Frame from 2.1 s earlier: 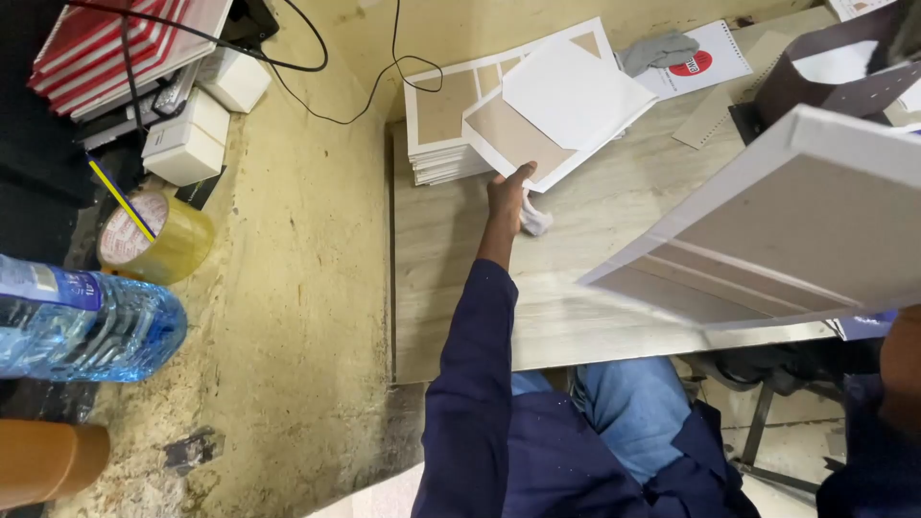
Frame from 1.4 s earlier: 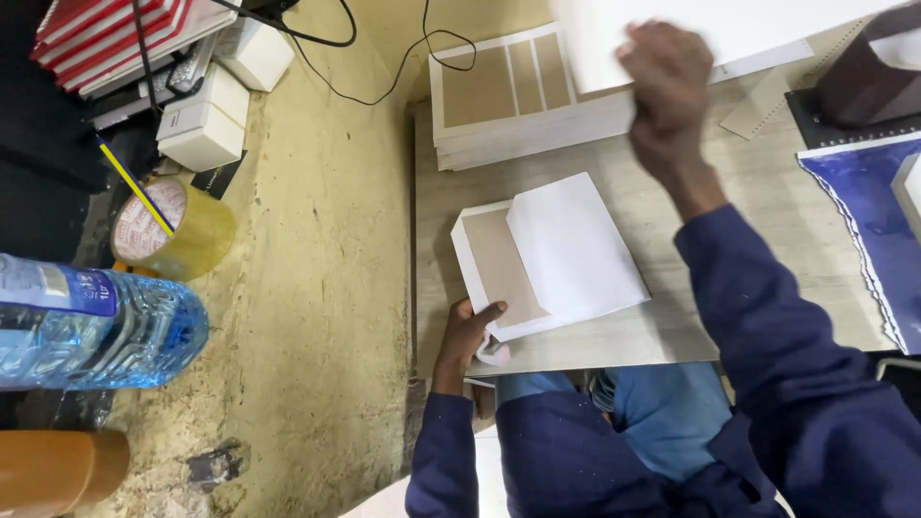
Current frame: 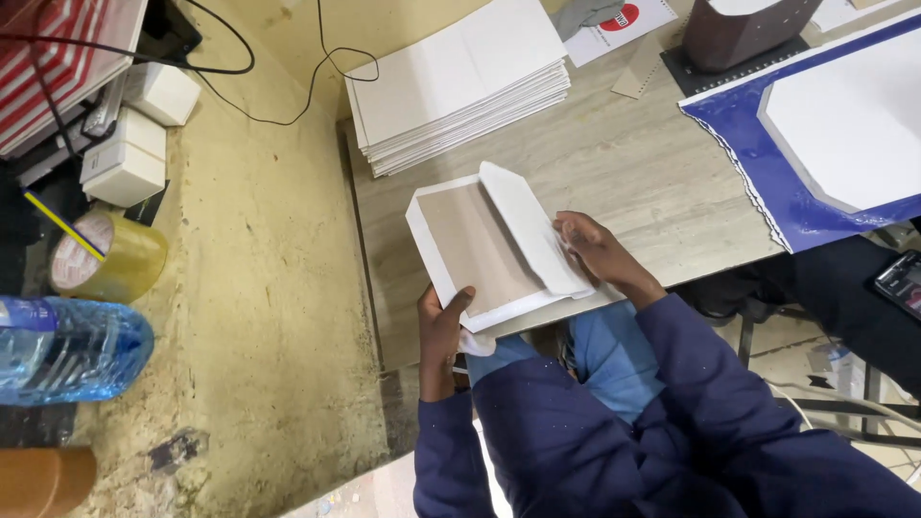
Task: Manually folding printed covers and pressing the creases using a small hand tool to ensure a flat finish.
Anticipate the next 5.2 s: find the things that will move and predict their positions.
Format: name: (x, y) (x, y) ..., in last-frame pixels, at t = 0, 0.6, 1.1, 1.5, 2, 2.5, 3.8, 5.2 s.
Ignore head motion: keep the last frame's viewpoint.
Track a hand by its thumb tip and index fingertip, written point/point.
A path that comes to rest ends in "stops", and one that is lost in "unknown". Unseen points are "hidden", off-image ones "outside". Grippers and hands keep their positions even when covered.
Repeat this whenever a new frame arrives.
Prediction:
white cardboard cover with pink and yellow spine strips: (497, 248) (526, 260) (522, 287) (524, 285) (526, 295) (525, 293) (527, 281) (520, 278)
small white and pink cloth: (476, 342) (447, 372) (414, 303) (378, 231) (455, 190) stops
left hand: (469, 289)/(465, 276) (442, 319)/(438, 310) (410, 359)/(374, 354) (382, 212)/(378, 196) (552, 216)/(529, 184) (426, 276)/(418, 273) (498, 244)/(497, 238) (487, 248)/(470, 231)
right hand: (567, 222)/(555, 215) (678, 193)/(608, 203) (608, 194)/(613, 204) (593, 187)/(599, 199) (593, 207)/(588, 203) (588, 202)/(584, 197) (505, 238)/(516, 230) (509, 233)/(522, 230)

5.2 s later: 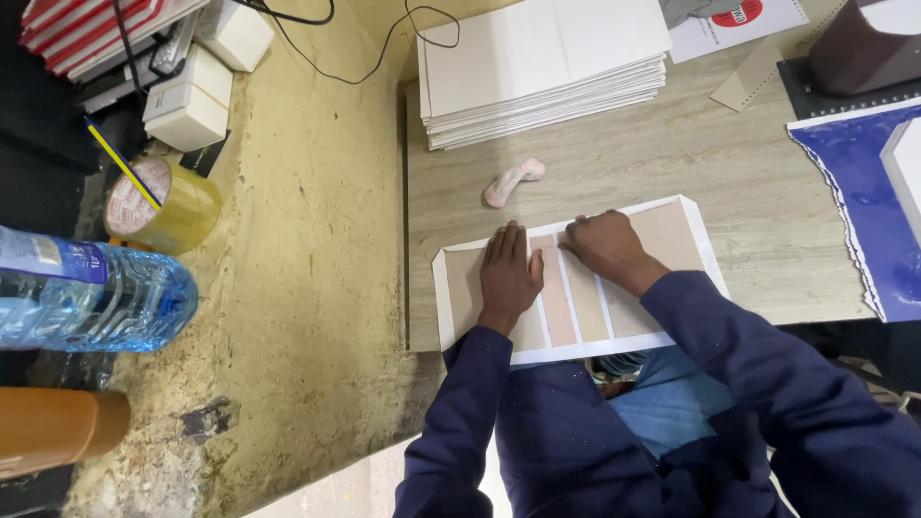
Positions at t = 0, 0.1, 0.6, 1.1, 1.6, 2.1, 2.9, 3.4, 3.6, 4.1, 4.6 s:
small white and pink cloth: (512, 180) (512, 180) (512, 180) (512, 180) (512, 180) (512, 180) (512, 180) (495, 190) (513, 212) (658, 185) (503, 222)
left hand: (538, 250)/(523, 229) (534, 249)/(525, 232) (534, 250)/(530, 229) (534, 253)/(514, 230) (496, 256)/(497, 228) (488, 257)/(486, 248) (485, 261)/(478, 250) (484, 260)/(486, 245) (482, 261)/(484, 247) (482, 259)/(483, 245) (482, 263)/(483, 254)
right hand: (565, 239)/(578, 237) (565, 240)/(575, 225) (565, 249)/(577, 236) (574, 242)/(604, 218) (610, 237)/(616, 214) (609, 237)/(636, 209) (613, 231)/(645, 215) (500, 216)/(488, 208) (513, 238)/(515, 234) (681, 194)/(676, 195) (490, 254)/(490, 251)

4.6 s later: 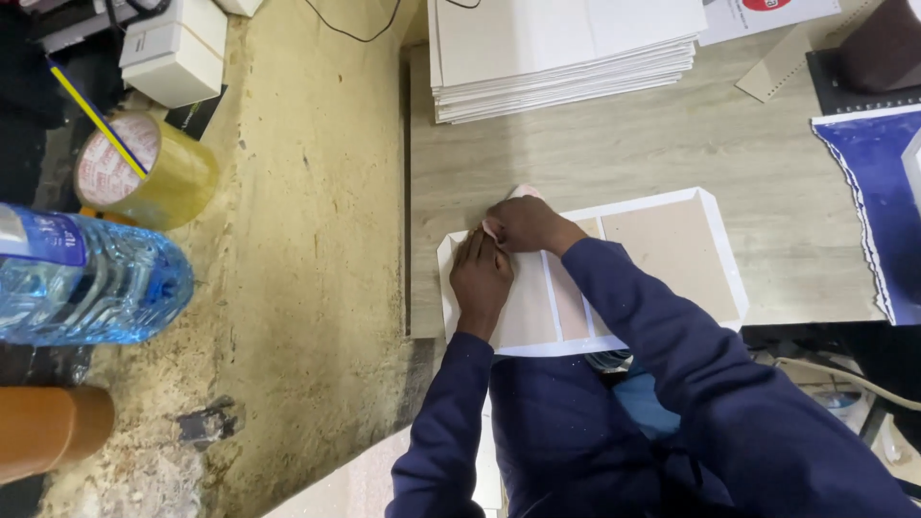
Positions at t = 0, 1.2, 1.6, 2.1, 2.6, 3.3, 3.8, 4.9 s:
white cardboard cover with pink and yellow spine strips: (580, 278) (606, 337) (627, 305) (669, 249) (561, 248) (565, 260) (567, 260) (567, 250)
small white and pink cloth: (512, 204) (477, 141) stops
left hand: (492, 248)/(494, 238) (505, 324)/(506, 334) (572, 350)/(514, 301) (540, 323)/(543, 325) (458, 213)/(455, 205) (541, 206)/(545, 201) (540, 221)/(542, 200) (517, 227)/(514, 213)
right hand: (498, 239)/(498, 235) (507, 314)/(481, 264) (564, 266)/(551, 260) (719, 101)/(719, 84) (656, 175)/(652, 164) (553, 215)/(564, 197) (554, 217)/(562, 210) (560, 221)/(580, 181)

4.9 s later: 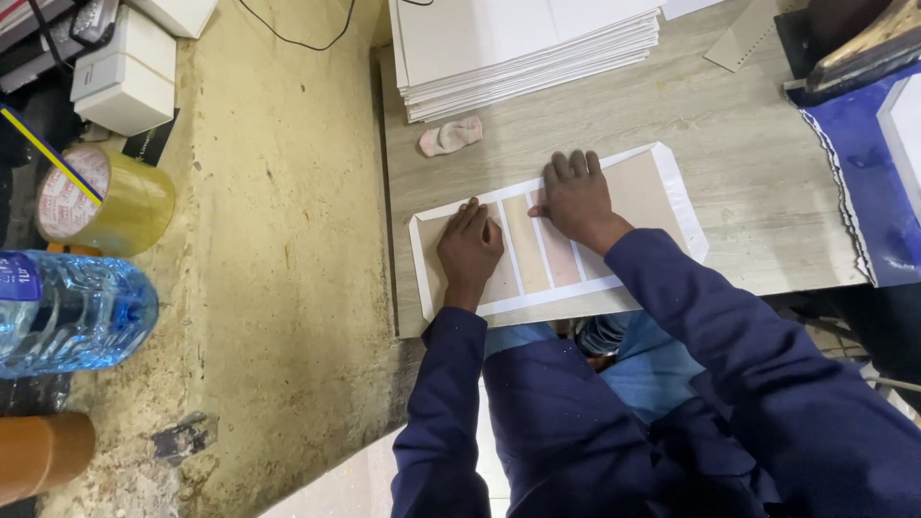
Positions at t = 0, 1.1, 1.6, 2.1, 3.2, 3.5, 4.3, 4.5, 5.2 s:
white cardboard cover with pink and yellow spine strips: (541, 240) (539, 242) (537, 240) (531, 240) (534, 241) (538, 240) (535, 241) (534, 233) (551, 333)
small white and pink cloth: (450, 137) (450, 137) (450, 137) (450, 137) (574, 143) (462, 197) (450, 190) (407, 201) (495, 131)
left hand: (489, 221)/(486, 207) (467, 224)/(453, 215) (468, 225)/(454, 199) (463, 223)/(456, 206) (462, 223)/(449, 204) (463, 224)/(453, 207) (475, 228)/(476, 241) (473, 245)/(475, 258) (436, 319)/(429, 320)
right hand: (532, 211)/(550, 170) (539, 204)/(597, 165) (568, 190)/(604, 170) (454, 179)/(451, 166) (582, 158)/(586, 154) (472, 209)/(475, 203) (459, 195)/(462, 193) (423, 205)/(425, 200) (535, 259)/(554, 259)

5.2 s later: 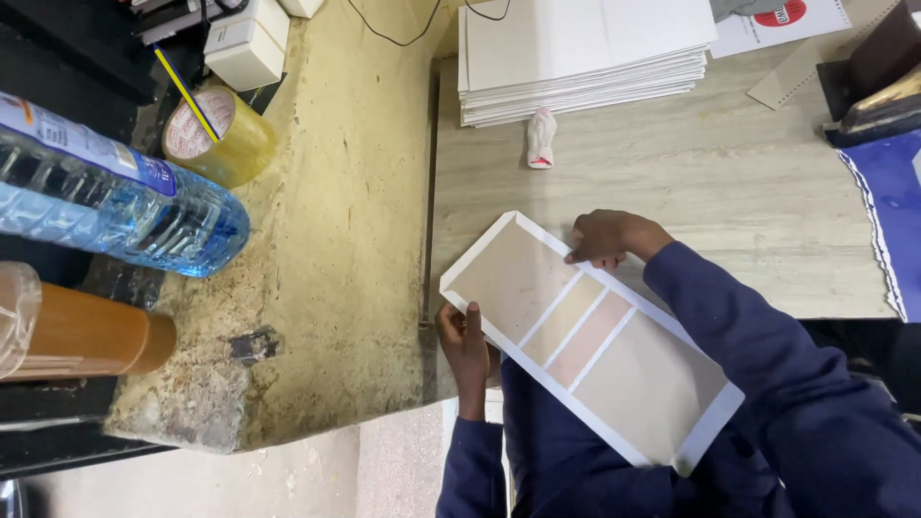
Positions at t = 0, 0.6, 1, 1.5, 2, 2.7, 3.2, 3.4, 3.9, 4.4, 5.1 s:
white cardboard cover with pink and yellow spine strips: (578, 329) (578, 296) (584, 298) (587, 310) (586, 312) (594, 310) (599, 309) (598, 309) stops
left hand: (471, 300)/(462, 305) (478, 208)/(487, 205) (492, 206)/(494, 199) (494, 212)/(497, 206) (498, 217)/(496, 211) (500, 219)/(506, 214) (515, 212)/(521, 203) (515, 205)/(518, 199) (526, 221)/(535, 210) (550, 235)/(553, 209) (558, 222)/(546, 192)
right hand: (570, 258)/(588, 261) (607, 170)/(599, 164) (611, 168)/(610, 166) (625, 172)/(620, 177) (623, 177)/(623, 186) (636, 178)/(631, 183) (643, 178)/(635, 190) (633, 180)/(626, 182) (548, 219)/(558, 197) (564, 228)/(562, 214) (569, 226)/(595, 210)

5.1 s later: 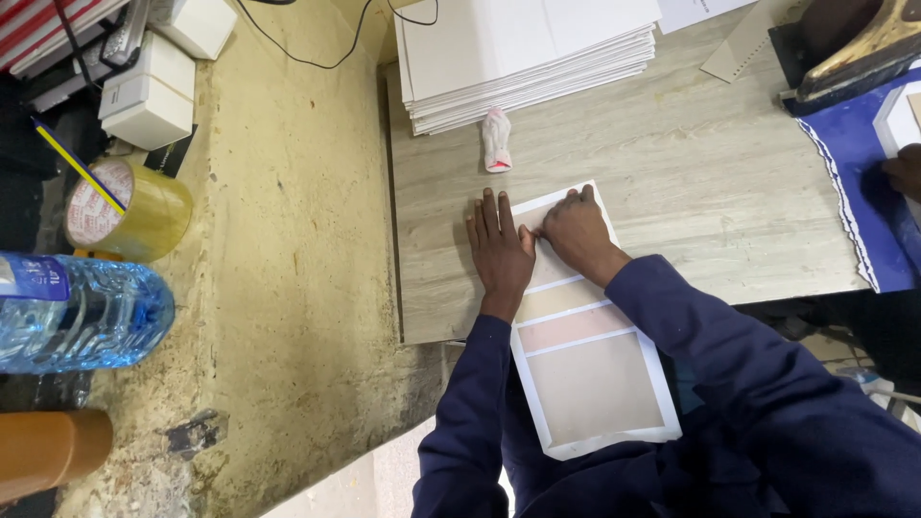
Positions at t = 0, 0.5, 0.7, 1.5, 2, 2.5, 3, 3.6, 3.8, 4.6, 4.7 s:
white cardboard cover with pink and yellow spine strips: (567, 312) (569, 305) (572, 306) (575, 301) (629, 243) (567, 299) (568, 301) (559, 309) stops
small white and pink cloth: (497, 141) (495, 171) (556, 166) (654, 137) stops
left hand: (522, 226)/(505, 198) (516, 223)/(516, 216) (515, 226)/(515, 227) (447, 223)/(467, 223) (438, 227)/(463, 228) (463, 209)/(471, 196) (465, 210)/(464, 199) (464, 213)/(463, 203) (465, 214)/(465, 205) (461, 222)/(468, 217) (463, 222)/(469, 219)
right hand: (534, 228)/(559, 208) (501, 193)/(496, 185) (565, 188)/(563, 187) (544, 391)/(541, 396) (778, 176)/(746, 143) (593, 190)/(590, 182) (594, 160)/(594, 154) (595, 174)/(591, 179) stops

